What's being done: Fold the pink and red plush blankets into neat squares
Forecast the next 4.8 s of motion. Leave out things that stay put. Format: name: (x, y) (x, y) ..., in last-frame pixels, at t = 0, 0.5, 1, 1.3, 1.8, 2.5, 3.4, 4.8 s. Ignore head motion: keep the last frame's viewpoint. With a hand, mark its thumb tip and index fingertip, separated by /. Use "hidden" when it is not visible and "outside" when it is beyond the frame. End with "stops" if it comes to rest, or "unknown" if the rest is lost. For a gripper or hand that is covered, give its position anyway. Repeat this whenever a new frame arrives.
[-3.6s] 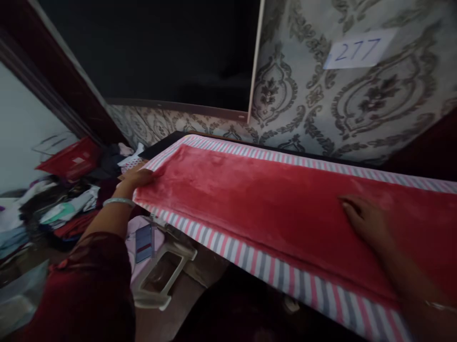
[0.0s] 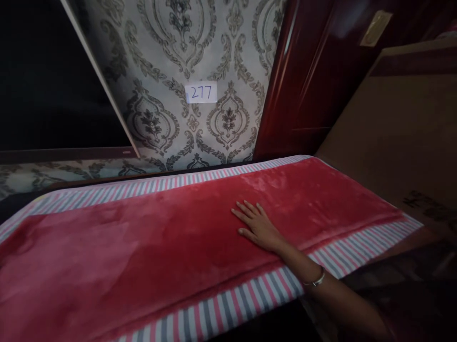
red plush blanket: hidden (237, 234) (239, 225) (246, 224) (244, 225) (250, 219) (251, 219) (254, 222)
right hand: (238, 228)/(231, 211) (238, 229)/(231, 213) (238, 228)/(230, 212) (239, 220)/(232, 207) (210, 198)/(209, 182) (220, 194)/(219, 187) (210, 192)/(212, 176) (192, 198)/(190, 188)

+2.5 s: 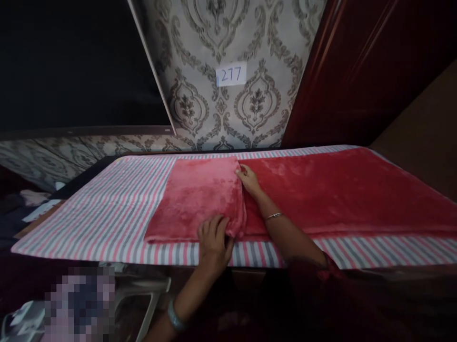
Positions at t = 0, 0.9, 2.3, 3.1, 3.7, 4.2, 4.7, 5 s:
left hand: (228, 233)/(228, 219) (200, 191)/(202, 179) (198, 174)/(194, 166) (199, 174)/(194, 166) (188, 197)/(189, 184) (189, 197)/(189, 183) (194, 221)/(195, 205) (193, 222)/(194, 204)
right hand: (235, 172)/(236, 166) (226, 169)/(231, 156) (211, 171)/(211, 163) (217, 175)/(225, 167) (191, 198)/(194, 185) (219, 204)/(223, 188) (205, 234)/(206, 213) (220, 226)/(221, 212)

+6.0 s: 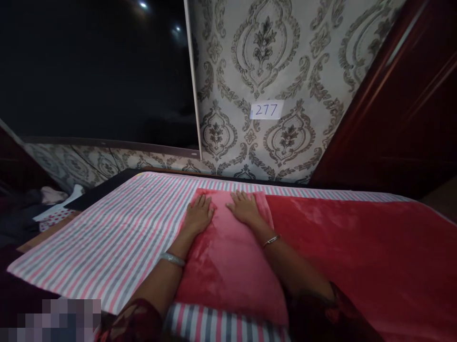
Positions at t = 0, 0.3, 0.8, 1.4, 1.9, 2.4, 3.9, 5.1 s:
red plush blanket: (296, 249) (296, 249) (296, 249) (296, 249) (296, 249) (298, 255) (277, 245) (281, 248)
left hand: (211, 208)/(210, 198) (212, 208)/(210, 198) (213, 207)/(211, 197) (217, 250)/(217, 226) (213, 254)/(218, 236) (179, 256)/(176, 243) (162, 291)/(166, 268) (214, 205)/(211, 191)
right hand: (226, 204)/(231, 194) (248, 204)/(254, 194) (238, 238)/(240, 219) (238, 294)/(237, 257) (270, 304)/(263, 266) (281, 273)/(272, 245) (200, 187)/(204, 189) (231, 202)/(235, 190)

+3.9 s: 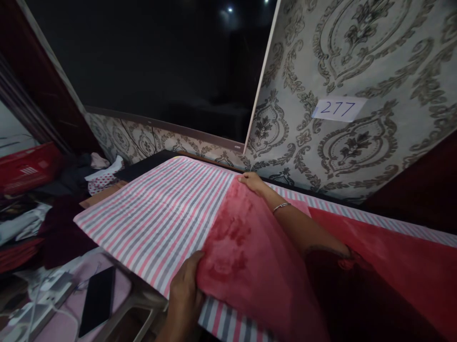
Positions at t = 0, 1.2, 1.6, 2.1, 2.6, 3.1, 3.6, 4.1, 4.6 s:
red plush blanket: (330, 266) (332, 270) (332, 270) (332, 270) (333, 265) (329, 262) (335, 268) (346, 277) (354, 287)
left hand: (197, 275)/(202, 254) (254, 202)/(250, 186) (251, 201)/(248, 189) (253, 200)/(249, 187) (254, 198)/(248, 186) (260, 198)/(253, 186) (284, 214)/(282, 200) (279, 289)/(282, 271) (278, 328)/(279, 296)
right hand: (236, 179)/(240, 183) (270, 203)/(274, 191) (269, 207)/(274, 197) (291, 223)/(294, 208) (295, 222)/(296, 202) (290, 228)/(301, 209) (295, 264)/(297, 234) (326, 324)/(315, 289) (315, 332)/(300, 296)

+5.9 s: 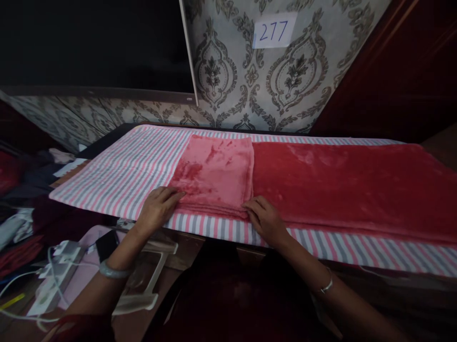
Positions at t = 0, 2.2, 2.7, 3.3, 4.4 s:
red plush blanket: (267, 179) (270, 175) (248, 174) (247, 174) (262, 175)
left hand: (176, 201)/(185, 196) (250, 152)/(249, 144) unknown
right hand: (250, 209)/(239, 208) (280, 204)/(275, 188) outside outside (357, 200)/(354, 177)

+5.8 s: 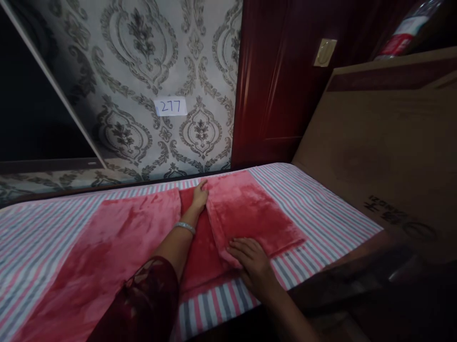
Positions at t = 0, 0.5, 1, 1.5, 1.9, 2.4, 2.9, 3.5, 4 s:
left hand: (208, 192)/(206, 180) (208, 187)/(204, 177) (243, 206)/(237, 191) (259, 191)/(258, 180) (258, 189)/(252, 179) (211, 179)/(207, 184) (211, 178)/(206, 176) (241, 227)/(234, 200) (243, 231)/(235, 203)
right hand: (239, 261)/(226, 250) (236, 270)/(227, 252) (254, 229)/(256, 210) (255, 230)/(257, 210) (255, 231)/(257, 210) (255, 230)/(257, 211) (257, 229)/(259, 210) (246, 192)/(246, 182) (248, 200)/(249, 190)

